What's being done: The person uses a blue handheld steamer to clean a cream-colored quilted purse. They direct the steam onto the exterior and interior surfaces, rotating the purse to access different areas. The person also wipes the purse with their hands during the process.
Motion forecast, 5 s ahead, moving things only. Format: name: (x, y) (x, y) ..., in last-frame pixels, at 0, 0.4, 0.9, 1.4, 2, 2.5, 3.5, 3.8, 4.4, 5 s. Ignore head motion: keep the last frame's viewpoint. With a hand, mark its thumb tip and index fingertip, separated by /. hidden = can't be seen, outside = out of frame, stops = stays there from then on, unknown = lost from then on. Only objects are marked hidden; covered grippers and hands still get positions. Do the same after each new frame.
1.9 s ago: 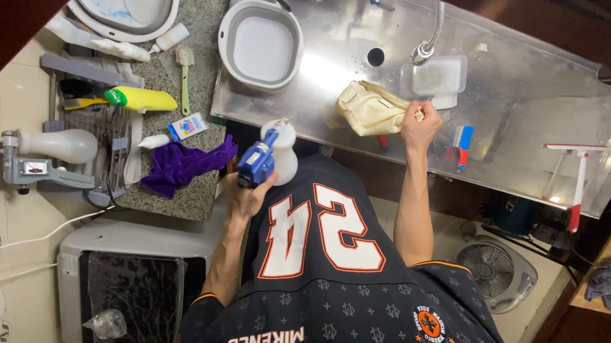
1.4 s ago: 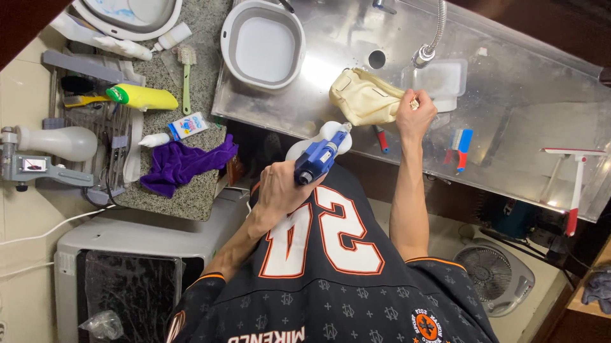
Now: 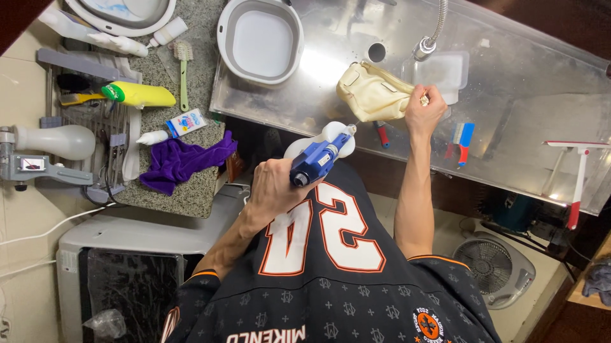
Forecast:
blue handheld steamer with white tank: (317, 159) (315, 158) (313, 155) (319, 159) (302, 151) (298, 154) (300, 154) stops
left hand: (320, 179)/(299, 179) (321, 177)/(299, 177) (320, 175)/(299, 177) (324, 178)/(301, 180) (308, 170)/(286, 175) (304, 172)/(285, 177) (307, 172)/(288, 179) (306, 176)/(290, 180) stops
right hand: (420, 84)/(419, 94) (419, 85)/(419, 96) (418, 85)/(419, 96) (419, 84)/(420, 95) (418, 83)/(420, 94) (418, 81)/(418, 90) (416, 77)/(417, 88) (413, 74)/(415, 84) stops

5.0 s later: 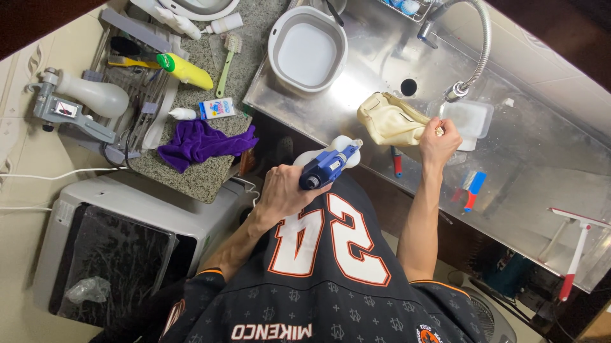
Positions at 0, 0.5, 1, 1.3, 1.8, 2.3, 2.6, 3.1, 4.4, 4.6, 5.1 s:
blue handheld steamer with white tank: (327, 166) (327, 166) (329, 165) (328, 164) (328, 163) (327, 160) (327, 160) (329, 159) (336, 162) stops
left hand: (328, 186)/(310, 187) (330, 185)/(312, 185) (331, 185)/(312, 187) (330, 185)/(311, 188) (331, 184)/(312, 187) (329, 181)/(309, 184) (329, 181)/(309, 184) (331, 183)/(312, 186) (339, 180)/(317, 181) stops
right hand: (437, 116)/(435, 125) (436, 117)/(434, 126) (435, 118)/(434, 126) (435, 118)/(434, 127) (436, 120)/(435, 128) (438, 121)/(437, 130) (438, 121)/(437, 130) (439, 121)/(437, 130) (437, 125)/(435, 136) stops

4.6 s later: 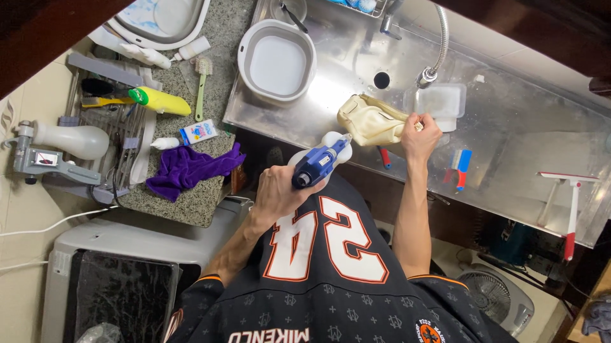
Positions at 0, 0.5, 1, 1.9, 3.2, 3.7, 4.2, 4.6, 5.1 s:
blue handheld steamer with white tank: (318, 163) (319, 162) (319, 161) (320, 160) (317, 155) (309, 151) (316, 154) stops
left hand: (323, 181)/(304, 185) (324, 182)/(304, 185) (325, 180)/(306, 181) (325, 179)/(304, 182) (323, 176)/(302, 178) (315, 171)/(295, 176) (322, 174)/(298, 177) stops

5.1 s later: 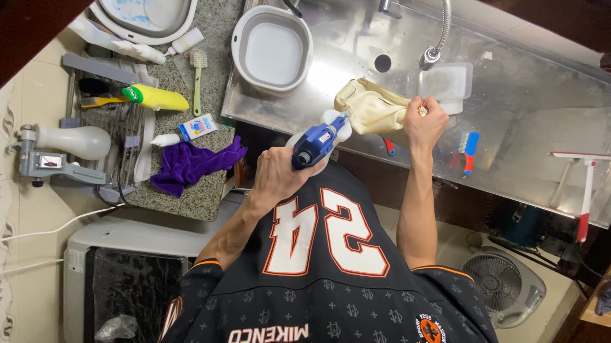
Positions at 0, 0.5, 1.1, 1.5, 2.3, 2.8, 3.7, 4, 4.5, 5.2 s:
blue handheld steamer with white tank: (317, 143) (320, 146) (324, 148) (327, 151) (312, 149) (302, 145) (316, 158) (317, 155) (315, 156) (323, 161)
cream-colored purse: (370, 108) (370, 108) (368, 108) (368, 108) (370, 108) (370, 109) (366, 108) (353, 112) stops
left hand: (323, 163)/(301, 168) (325, 166)/(306, 166) (330, 169)/(308, 172) (332, 170)/(309, 174) (320, 170)/(298, 173) (308, 165)/(287, 172) (323, 178)/(302, 180) (323, 174)/(300, 180) (322, 175)/(299, 180) (329, 181)/(305, 182)
right hand: (417, 98)/(419, 111) (416, 96)/(418, 110) (413, 96)/(416, 109) (413, 96)/(416, 110) (416, 100)/(416, 111) (416, 104)/(416, 113) (408, 105)/(406, 114) (392, 115)/(386, 126) (393, 116)/(388, 123) (394, 114)/(391, 122)

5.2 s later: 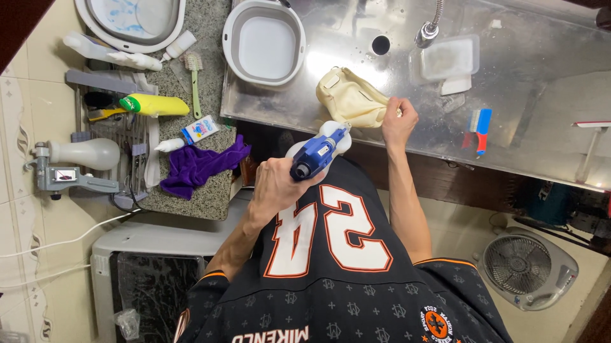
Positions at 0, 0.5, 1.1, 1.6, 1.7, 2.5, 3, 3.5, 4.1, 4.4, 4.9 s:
blue handheld steamer with white tank: (317, 154) (321, 157) (319, 157) (318, 157) (316, 155) (286, 148) (284, 151) (286, 151) (284, 149) (277, 149) (276, 155)
cream-colored purse: (350, 99) (351, 99) (351, 101) (351, 101) (351, 101) (348, 101) (341, 109) (364, 107) (474, 33) (403, 56) (338, 128)
left hand: (324, 174)/(301, 177) (328, 176)/(306, 176) (325, 176)/(301, 177) (325, 177)/(302, 175) (324, 177)/(302, 176) (299, 170)/(288, 175) (295, 169)/(286, 171) (297, 169)/(287, 176) (296, 168)/(283, 178) (291, 167)/(281, 176) (289, 172)/(280, 171)
right hand: (395, 97)/(392, 106) (395, 96)/(392, 106) (397, 97)/(393, 107) (397, 97)/(394, 108) (397, 97)/(393, 107) (386, 97)/(385, 106) (366, 106)/(361, 103) (371, 113)/(368, 96) (469, 64)/(479, 58) (427, 84)/(412, 74) (363, 126)/(346, 112)

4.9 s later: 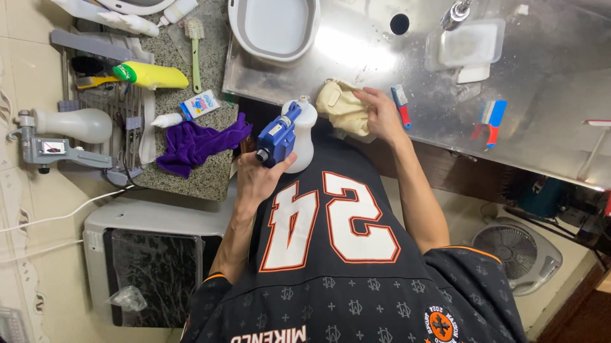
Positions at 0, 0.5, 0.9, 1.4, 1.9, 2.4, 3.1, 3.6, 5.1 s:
blue handheld steamer with white tank: (280, 137) (288, 140) (288, 138) (297, 135) (296, 133) (296, 135) (296, 137) (297, 134) (310, 131)
left hand: (293, 156)/(284, 155) (300, 159)/(290, 159) (302, 157)/(290, 161) (307, 156)/(291, 164) (302, 153)/(286, 151) (301, 155)/(285, 155) (302, 157)/(284, 155) (302, 154)/(281, 153) (314, 152)/(292, 149)
right hand: (372, 109)/(356, 92) (339, 91)/(349, 89) (343, 94)/(352, 80) (337, 98)/(356, 82) (329, 110)/(358, 86) (327, 113)/(357, 86) stops

